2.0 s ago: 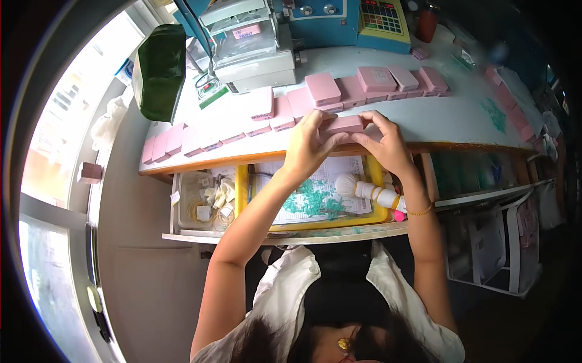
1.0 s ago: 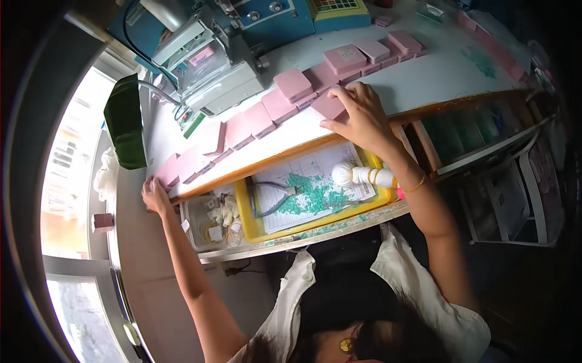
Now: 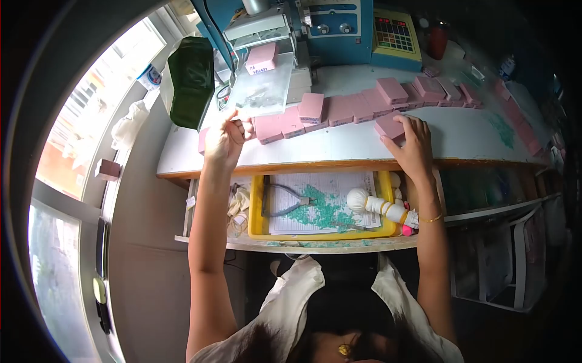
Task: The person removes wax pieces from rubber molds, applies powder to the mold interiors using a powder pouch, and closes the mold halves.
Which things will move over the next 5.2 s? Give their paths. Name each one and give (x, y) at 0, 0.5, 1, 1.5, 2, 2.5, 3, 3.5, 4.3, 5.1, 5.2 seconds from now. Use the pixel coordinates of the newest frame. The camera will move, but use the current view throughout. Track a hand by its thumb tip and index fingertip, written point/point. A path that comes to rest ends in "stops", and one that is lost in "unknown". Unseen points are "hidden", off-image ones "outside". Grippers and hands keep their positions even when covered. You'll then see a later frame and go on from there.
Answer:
pink rubber mold: (390, 127) (389, 126) (366, 138) (340, 168) (286, 92) (265, 52) hidden hidden hidden hidden hidden
pink rubber mold: (261, 58) (177, 156) (191, 150) stops
clear plastic plate: (260, 86) (169, 180) (247, 169) (327, 175) (287, 128) (266, 68) (268, 60) stops
pink mold half with yellow cavity: hidden hidden hidden hidden hidden hidden (472, 99) (469, 95) (362, 147) (359, 143) (361, 142)
pink mold half with yellow cavity: hidden hidden hidden hidden hidden hidden (471, 95) (468, 91) (365, 138) (396, 120) (410, 130)
left hand: (226, 110)/(237, 112) (147, 193)/(156, 201) (229, 203)/(251, 206) (312, 210)/(326, 197) (253, 158)/(279, 162) (240, 82)/(258, 84) (249, 72)/(272, 86) (294, 100)/(266, 68) (287, 126)/(290, 106) (346, 169)/(357, 154) (348, 165)/(357, 177)
right hand: (386, 137)/(399, 119) (387, 134)/(397, 116) (364, 153)/(375, 130) (343, 182)/(350, 172) (359, 151)/(364, 121) (357, 152)/(360, 133) (356, 153)/(358, 136) (466, 93)/(473, 84) (366, 159)/(370, 143) (398, 115)/(405, 101) (367, 151)/(377, 112)

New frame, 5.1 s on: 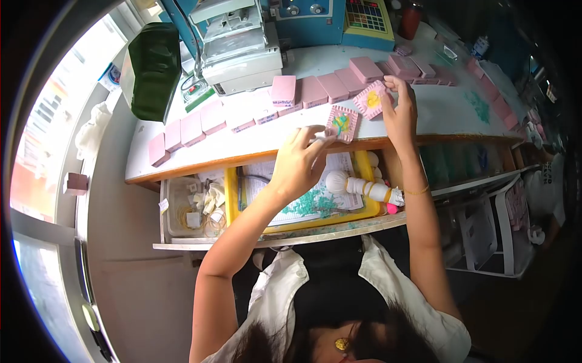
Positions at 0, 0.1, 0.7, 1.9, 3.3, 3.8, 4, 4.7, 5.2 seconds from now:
pink mold half with yellow cavity: (342, 123) (342, 122) (302, 135) (286, 162) (275, 140) (318, 165) (257, 141) (317, 181) (313, 120)
pink mold half with yellow cavity: (372, 99) (388, 108) (382, 107) stops
white powder pouch: (359, 187) (359, 187) (359, 187) (359, 187) (359, 187) (346, 184) (343, 183) (368, 159) (371, 164)
left hand: (326, 152)/(337, 135) (328, 148)/(337, 159) (324, 152)/(322, 147) (270, 127)/(299, 139) (274, 143)/(276, 128) (314, 163)/(306, 147) (241, 137)/(254, 110) (310, 149)/(332, 170) (324, 116)/(322, 111)
right hand: (376, 94)/(383, 79) (345, 131)/(355, 91) (333, 150)/(327, 137) (307, 176)/(309, 178) (482, 123)/(482, 122) (379, 182)/(382, 169) (366, 193)/(361, 174) (384, 172)/(380, 149) (379, 187)/(384, 168)

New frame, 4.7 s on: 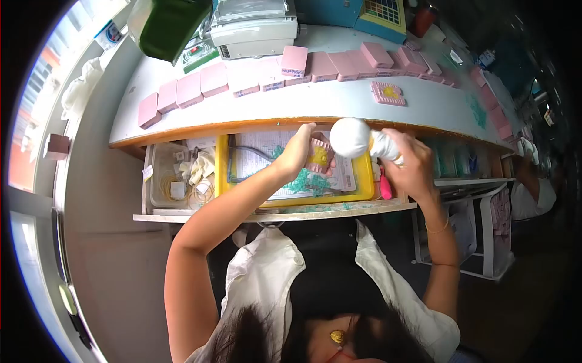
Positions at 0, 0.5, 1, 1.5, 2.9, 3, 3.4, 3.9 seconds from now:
pink mold half with yellow cavity: (318, 156) (324, 92) (325, 94) (325, 94) (318, 86) (327, 88) (318, 102) (329, 100)
pink mold half with yellow cavity: (388, 93) (388, 93) (391, 94) (360, 115) (277, 122) (256, 121) (264, 99) (321, 86)
white powder pouch: (368, 142) (368, 147) (413, 154) (366, 149) (356, 184) stops
left hand: (314, 123)/(334, 147) (337, 89)/(334, 85) (392, 116)/(400, 103) (362, 103)/(373, 108) (283, 131)/(283, 117) (262, 125)/(259, 112) (268, 106)/(265, 91) (317, 83)/(319, 81)
right hand: (388, 155)/(389, 131) (380, 170)/(386, 152) (414, 171)/(427, 154) (383, 172)/(391, 157) (293, 116)/(296, 88) (288, 122)/(290, 91) (315, 125)/(316, 95) (346, 102)/(350, 91)

